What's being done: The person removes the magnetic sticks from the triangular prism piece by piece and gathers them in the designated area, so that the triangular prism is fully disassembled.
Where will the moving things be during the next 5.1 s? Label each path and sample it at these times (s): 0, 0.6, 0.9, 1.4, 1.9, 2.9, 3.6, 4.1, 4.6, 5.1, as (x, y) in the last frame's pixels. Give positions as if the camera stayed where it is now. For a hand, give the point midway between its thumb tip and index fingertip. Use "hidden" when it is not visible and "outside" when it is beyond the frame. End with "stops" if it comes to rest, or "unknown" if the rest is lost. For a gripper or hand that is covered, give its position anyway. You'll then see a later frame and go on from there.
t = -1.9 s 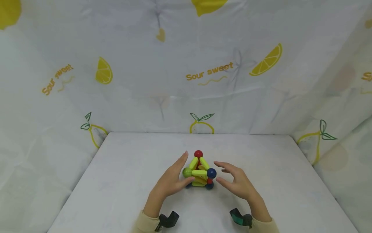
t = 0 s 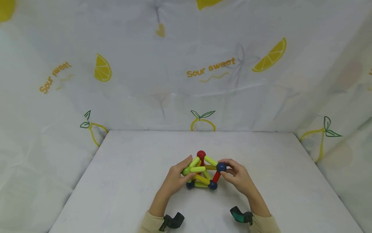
blue magnetic ball: (221, 167) (215, 171) (215, 170) (220, 167) (222, 164) (226, 150) stops
long yellow magnetic stick: (210, 168) (207, 167) (206, 166) (204, 166) (204, 165) hidden (203, 165) stops
right hand: (224, 168) (218, 172) (218, 170) (223, 167) (226, 163) (231, 149) (234, 148) (233, 149) (217, 158) (209, 171)

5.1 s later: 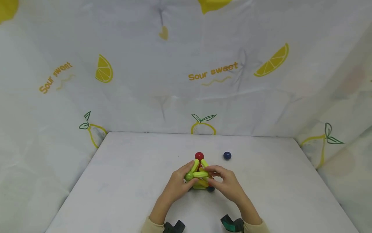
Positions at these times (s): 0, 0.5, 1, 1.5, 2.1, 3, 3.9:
short lime green magnetic stick: (201, 174) (201, 174) (209, 167) (232, 161) (240, 160) stops
right hand: (210, 175) (207, 176) (215, 170) (240, 162) (248, 158) (252, 159) (216, 165)

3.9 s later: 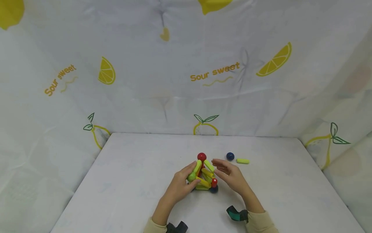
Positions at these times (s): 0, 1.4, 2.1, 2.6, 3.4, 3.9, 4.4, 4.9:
short lime green magnetic stick: (209, 166) (221, 161) (244, 164) stops
right hand: (218, 166) (227, 163) (251, 164) (252, 164) (255, 161) (236, 162) (220, 177) (217, 180)

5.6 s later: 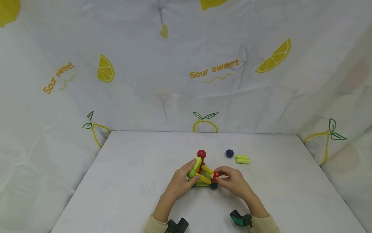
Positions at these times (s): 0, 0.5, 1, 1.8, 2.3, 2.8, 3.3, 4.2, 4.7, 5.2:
short red magnetic stick: (216, 177) (222, 169) (241, 164) stops
long yellow magnetic stick: (208, 170) (207, 169) (208, 169) (208, 169) (208, 169) (208, 170) (208, 170) (209, 170) (213, 167) (215, 167)
right hand: (219, 177) (227, 168) (248, 163) (253, 165) (254, 165) (250, 161) (230, 164) (215, 172) (222, 169) (225, 168)

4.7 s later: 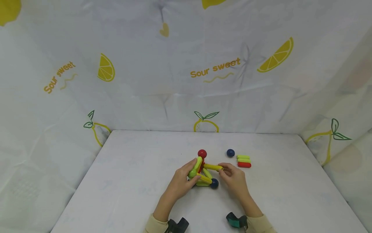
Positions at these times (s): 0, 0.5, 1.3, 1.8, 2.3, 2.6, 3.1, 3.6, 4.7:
long yellow magnetic stick: (214, 167) (216, 167) (216, 167) (216, 167) (217, 167) (217, 168) (219, 165) (244, 160) (268, 159)
right hand: (223, 169) (226, 168) (227, 167) (226, 168) (226, 169) (226, 169) (229, 166) (255, 161) (281, 158)

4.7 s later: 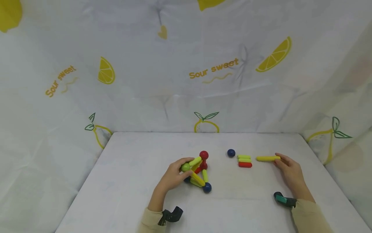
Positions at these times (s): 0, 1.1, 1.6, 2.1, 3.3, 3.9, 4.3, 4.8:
left hand: (198, 166) (193, 160) (192, 157) (194, 158) (196, 161) stops
right hand: (281, 157) (283, 157) (268, 153) (222, 153) (212, 156) (213, 156) (210, 156) (215, 154)

